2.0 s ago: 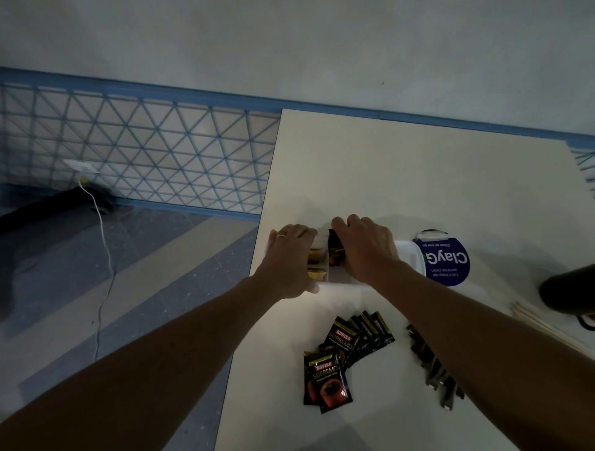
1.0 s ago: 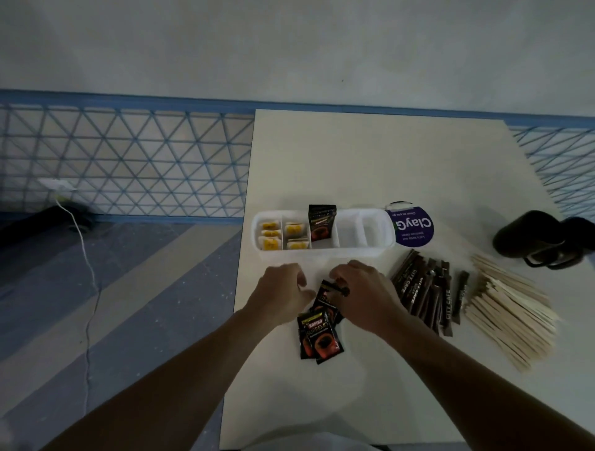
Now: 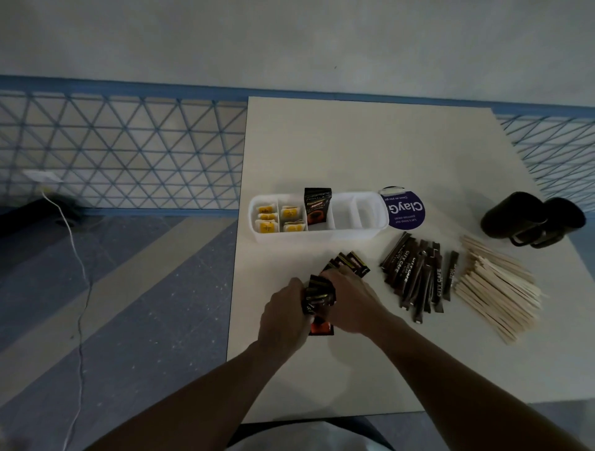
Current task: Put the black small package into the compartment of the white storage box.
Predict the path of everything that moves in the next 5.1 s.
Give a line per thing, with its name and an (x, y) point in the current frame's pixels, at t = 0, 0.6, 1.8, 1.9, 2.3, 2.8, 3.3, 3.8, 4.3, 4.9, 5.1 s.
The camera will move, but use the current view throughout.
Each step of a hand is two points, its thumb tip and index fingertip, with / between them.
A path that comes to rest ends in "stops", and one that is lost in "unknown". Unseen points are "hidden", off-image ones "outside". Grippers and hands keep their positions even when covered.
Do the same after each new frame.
bunch of small black coffee packets: (319, 299) (327, 278) (325, 205) (322, 207) (315, 212) (317, 214) (318, 218) (320, 218) (317, 210) stops
left hand: (312, 310)/(305, 299) (333, 290)/(325, 271) (316, 233)/(289, 180) (317, 235)/(292, 186) (314, 235)/(294, 192) stops
right hand: (317, 310)/(316, 282) (340, 266)/(330, 263) (336, 198)/(322, 193) (333, 202)/(319, 197) (318, 209)/(312, 202) (324, 213)/(313, 204) (322, 220)/(310, 191) (321, 231)/(320, 217) (318, 215)/(313, 205) (324, 223)/(320, 182) (324, 228)/(313, 177)

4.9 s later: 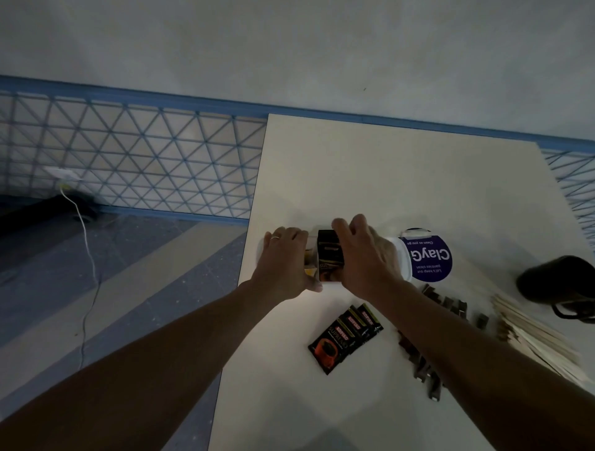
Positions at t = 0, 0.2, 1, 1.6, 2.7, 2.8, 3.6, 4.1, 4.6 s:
bunch of small black coffee packets: (345, 337) (345, 337) (345, 337) (345, 337) (339, 339) (342, 327) (346, 252) (335, 258) (327, 263)
left hand: (325, 286)/(306, 232) (324, 287)/(305, 232) (326, 285)/(307, 231) (362, 287)/(357, 257) (341, 353)/(331, 333) (344, 341)/(336, 323) (341, 262)/(338, 253) (329, 288)/(306, 226) (320, 286)/(303, 234)
right hand: (336, 272)/(337, 226) (335, 276)/(329, 218) (329, 266)/(332, 226) (376, 289)/(380, 276) (355, 333)/(340, 326) (353, 319)/(345, 310) (361, 263)/(348, 248) (350, 261)/(339, 247) (339, 267)/(330, 258)

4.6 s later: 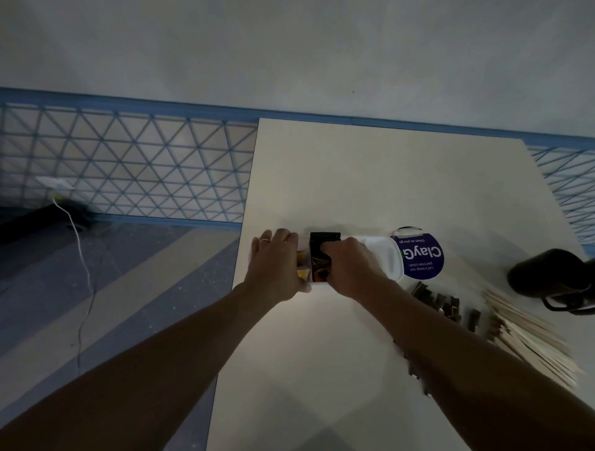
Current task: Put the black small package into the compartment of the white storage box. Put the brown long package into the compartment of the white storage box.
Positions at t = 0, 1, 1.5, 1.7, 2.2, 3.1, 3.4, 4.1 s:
bunch of small black coffee packets: (320, 264) (319, 263) (320, 264) (323, 264) (332, 269) stops
bunch of long brown sachets: hidden hidden hidden hidden hidden (483, 348) (492, 334) (473, 325)
left hand: (313, 286)/(296, 236) (314, 286)/(296, 234) (314, 287)/(295, 234) (315, 287)/(297, 234) (342, 272)/(338, 249) (411, 325)/(406, 318) (416, 310)/(413, 309) (399, 312)/(398, 307)
right hand: (332, 267)/(323, 258) (320, 274)/(323, 233) (323, 272)/(321, 229) (327, 269)/(328, 225) (365, 290)/(376, 259) (488, 361)/(480, 365) (483, 335)/(474, 336) (461, 328)/(464, 329)

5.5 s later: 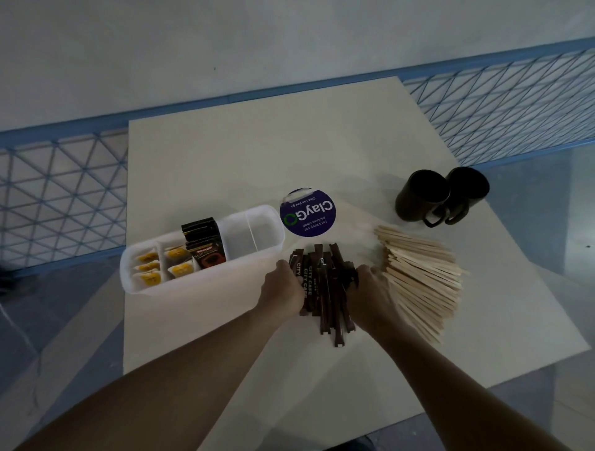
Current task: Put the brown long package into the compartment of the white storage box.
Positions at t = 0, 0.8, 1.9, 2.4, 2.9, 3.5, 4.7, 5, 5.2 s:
bunch of long brown sachets: (297, 270) (299, 271) (262, 216) (210, 197) (223, 211) (223, 227) stops
bunch of long brown sachets: (351, 276) (350, 263) (306, 213) (248, 192) (245, 199) (241, 222) (232, 222) (235, 223) (237, 226)
left hand: (295, 278)/(289, 271) (301, 278)/(289, 275) (271, 221)/(278, 224) (222, 196)/(228, 199) (228, 204)/(229, 200) (203, 201)/(198, 185) (208, 213)/(218, 207) stops
right hand: (354, 279)/(353, 276) (349, 267)/(352, 266) (296, 202)/(290, 211) (240, 178)/(232, 186) (232, 190)/(228, 194) (247, 199)/(243, 183) (228, 210)/(232, 192) (232, 210)/(237, 192) (236, 213)/(238, 197)

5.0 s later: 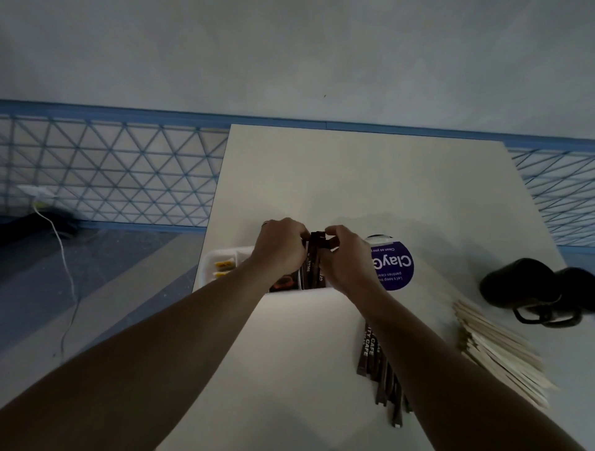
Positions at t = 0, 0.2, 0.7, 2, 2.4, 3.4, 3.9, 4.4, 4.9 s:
bunch of long brown sachets: (368, 351) (368, 351) (368, 351) (375, 331) (365, 332) (372, 333) (376, 350) (367, 330) (326, 255)
bunch of long brown sachets: (399, 395) (399, 395) (399, 395) (418, 367) (417, 358) (422, 373) (419, 361) (412, 337) (370, 268)
left hand: (297, 243)/(308, 235) (298, 245)/(310, 238) (312, 238)/(319, 224) (372, 346)/(361, 322) (361, 350)/(347, 334) (376, 337)/(364, 335) (381, 353)/(368, 347) (373, 328)/(369, 332) (341, 258)/(347, 259)
right hand: (321, 246)/(328, 227) (324, 249)/(328, 233) (340, 256)/(348, 236) (408, 358)/(412, 355) (400, 352)/(413, 347) (401, 365)/(404, 365) (404, 364)/(410, 363) (399, 329)/(393, 325) (357, 255)/(347, 253)

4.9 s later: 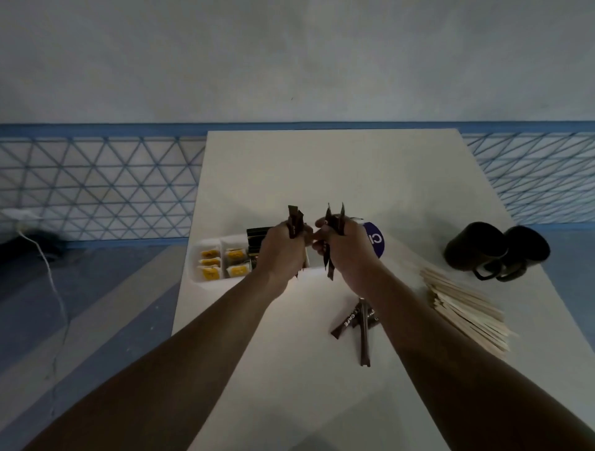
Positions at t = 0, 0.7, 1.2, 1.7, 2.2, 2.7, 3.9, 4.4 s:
bunch of long brown sachets: (296, 229) (286, 230) (286, 246) stops
bunch of long brown sachets: (333, 233) (309, 230) (297, 243) stops
long brown sachets: (363, 333) (363, 333) (363, 333) (363, 333) (363, 333) (363, 333) (368, 328) (356, 320)
long brown sachets: (350, 321) (350, 321) (350, 321) (350, 321) (350, 321) (350, 321) (390, 305) (385, 315)
left hand: (310, 232)/(316, 232) (292, 226)/(291, 214) (289, 215)/(276, 203) (283, 246)/(278, 227) (287, 228)/(286, 220) (293, 221)/(289, 210) (379, 330)/(349, 300) (363, 326)/(347, 307)
right hand: (325, 230)/(315, 227) (299, 235)/(291, 224) (304, 236)/(311, 215) (303, 241)/(308, 225) (304, 233)/(292, 225) (313, 236)/(314, 221) (376, 299)/(390, 315) (385, 305)/(392, 306)

